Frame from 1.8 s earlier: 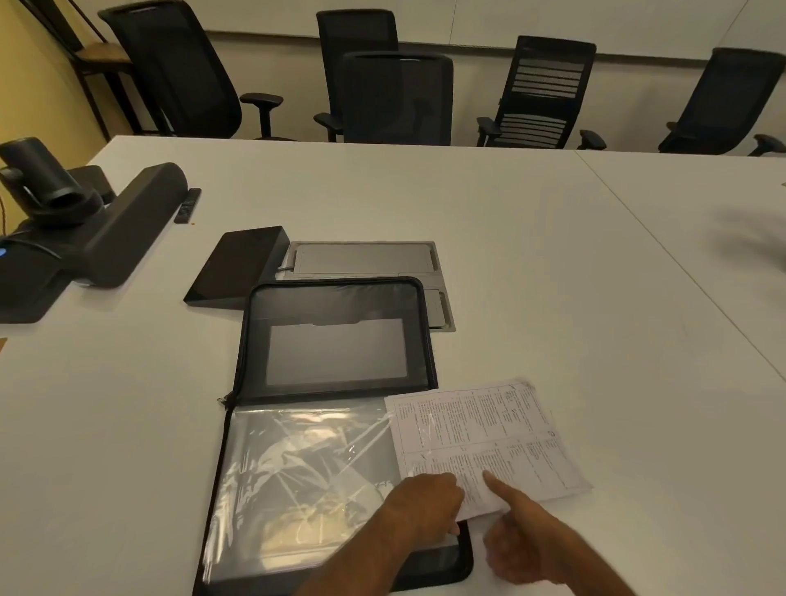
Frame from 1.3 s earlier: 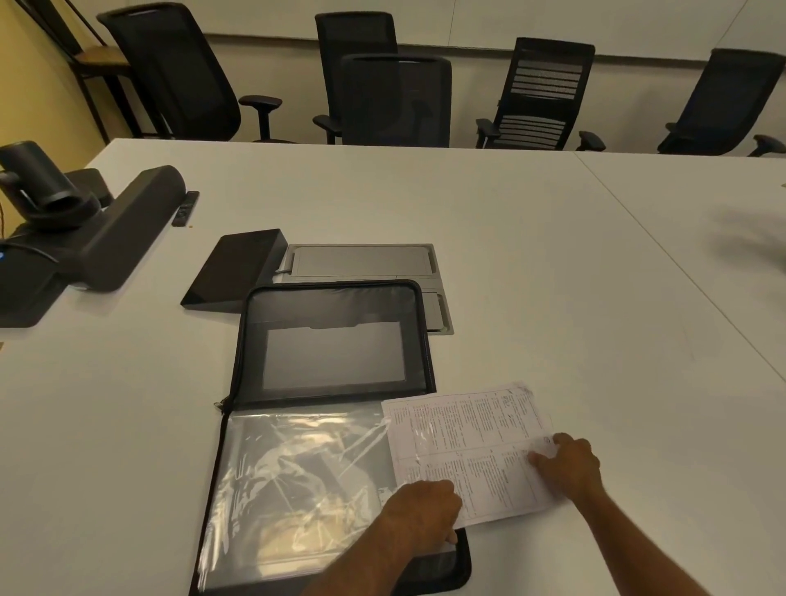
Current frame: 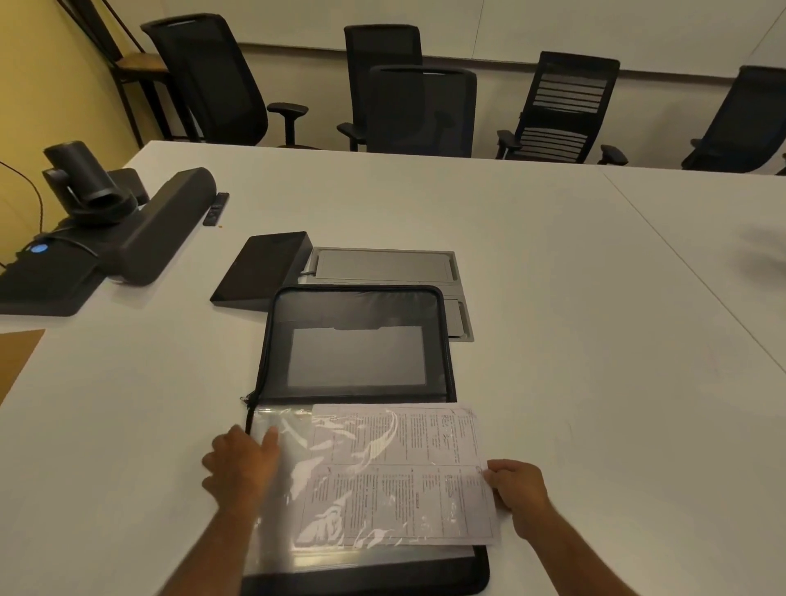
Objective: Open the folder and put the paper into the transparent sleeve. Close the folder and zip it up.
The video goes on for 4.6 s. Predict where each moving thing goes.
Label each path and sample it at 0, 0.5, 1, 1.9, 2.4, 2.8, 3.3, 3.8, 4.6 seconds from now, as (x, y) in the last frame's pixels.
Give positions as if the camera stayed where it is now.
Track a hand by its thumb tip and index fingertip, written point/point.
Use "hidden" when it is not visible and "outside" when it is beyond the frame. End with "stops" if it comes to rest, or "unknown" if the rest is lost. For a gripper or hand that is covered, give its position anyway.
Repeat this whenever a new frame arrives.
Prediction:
navy blue zip folder: (359, 418) (360, 418) (359, 419) (375, 437) (371, 437) (391, 438) (442, 469) (438, 471) (433, 477)
printed white paper: (393, 474) (359, 473) (351, 474) (426, 475) (426, 475) (426, 475) hidden hidden hidden
left hand: (272, 431)/(242, 441) (250, 446)/(252, 466) (260, 455)/(253, 462) (364, 535)/(344, 573) (264, 452)/(230, 462) (305, 475)/(296, 473) (392, 590)/(428, 556) (409, 573)/(421, 530) (376, 539)/(346, 517)
right hand: (489, 475)/(484, 473) (459, 473)/(451, 467) (457, 471)/(454, 462) (489, 543)/(522, 520) (516, 528)/(525, 494) (527, 515)/(529, 482) (526, 497)/(515, 497) (510, 511)/(513, 495) (508, 492)/(515, 476)

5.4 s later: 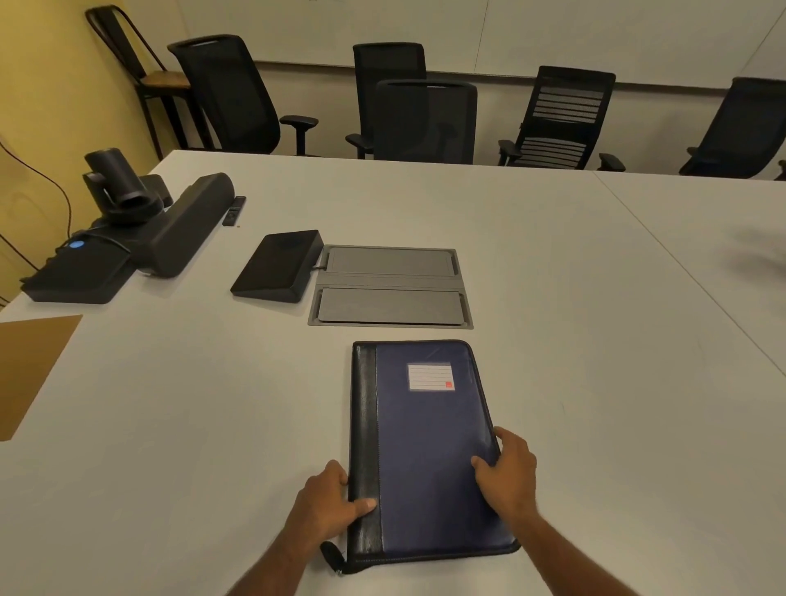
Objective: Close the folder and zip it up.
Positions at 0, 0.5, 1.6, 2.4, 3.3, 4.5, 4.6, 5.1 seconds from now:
left hand: (377, 499)/(349, 483) (325, 570)/(344, 558) (344, 588)/(350, 580) (327, 570)/(332, 567) (333, 569)/(330, 564) (457, 554)/(471, 505) (458, 553)/(470, 507) (453, 572)/(449, 554)
right hand: (473, 460)/(492, 435) (357, 595)/outside (342, 581)/(351, 576) (394, 562)/(400, 578) (509, 553)/(526, 581) (529, 517)/(534, 526) (526, 509)/(531, 517) (526, 509)/(528, 512)

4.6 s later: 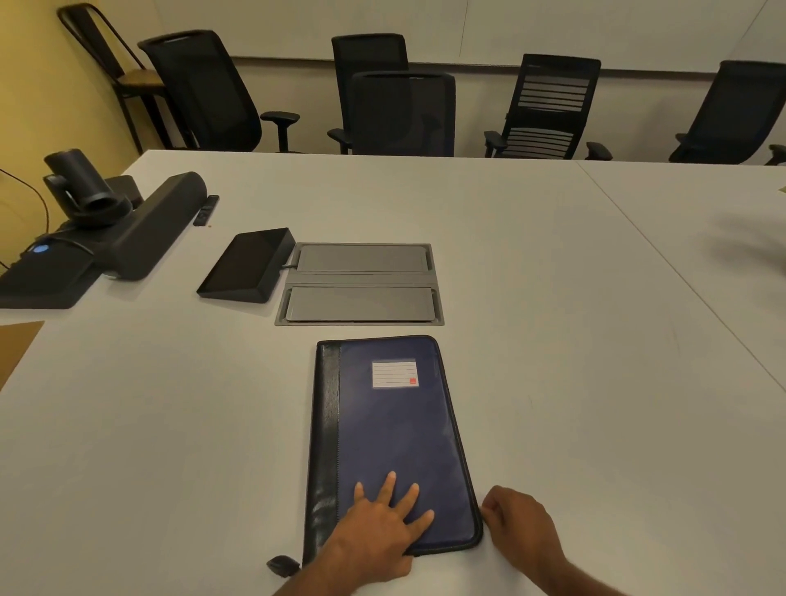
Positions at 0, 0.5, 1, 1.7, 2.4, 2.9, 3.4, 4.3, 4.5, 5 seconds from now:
left hand: (413, 556)/(429, 508) (407, 575)/(405, 556) (378, 593)/(393, 580) (440, 464)/(440, 452) (439, 441)/(453, 432) (441, 436)/(452, 430) (439, 438)/(452, 430) (445, 446)/(462, 436) (448, 445)/(461, 437) (441, 460)/(459, 447)
right hand: (486, 508)/(490, 517) (485, 508)/(487, 512) (480, 487)/(485, 492) (473, 475)/(479, 478) (473, 472)/(479, 475) (475, 473)/(479, 477) (474, 475)/(479, 479) (457, 400)/(461, 406) (450, 381)/(458, 387) (445, 344)/(449, 347)

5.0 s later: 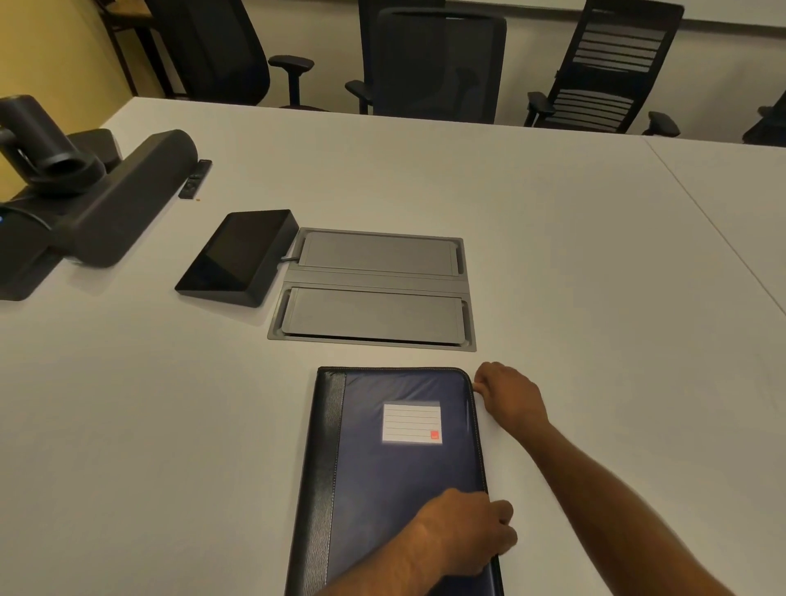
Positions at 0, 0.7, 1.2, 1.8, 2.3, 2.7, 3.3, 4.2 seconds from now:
left hand: (467, 549)/(491, 532) (482, 557)/(487, 543) (446, 368)/(436, 353) (449, 361)/(441, 364) (440, 359)/(435, 363) (402, 354)/(397, 361) (348, 354)/(341, 360) (321, 359)/(309, 377)
right hand: (477, 380)/(482, 383) (470, 374)/(454, 355) (467, 365)/(454, 357) (461, 357)/(452, 352) (461, 378)/(459, 378) stops

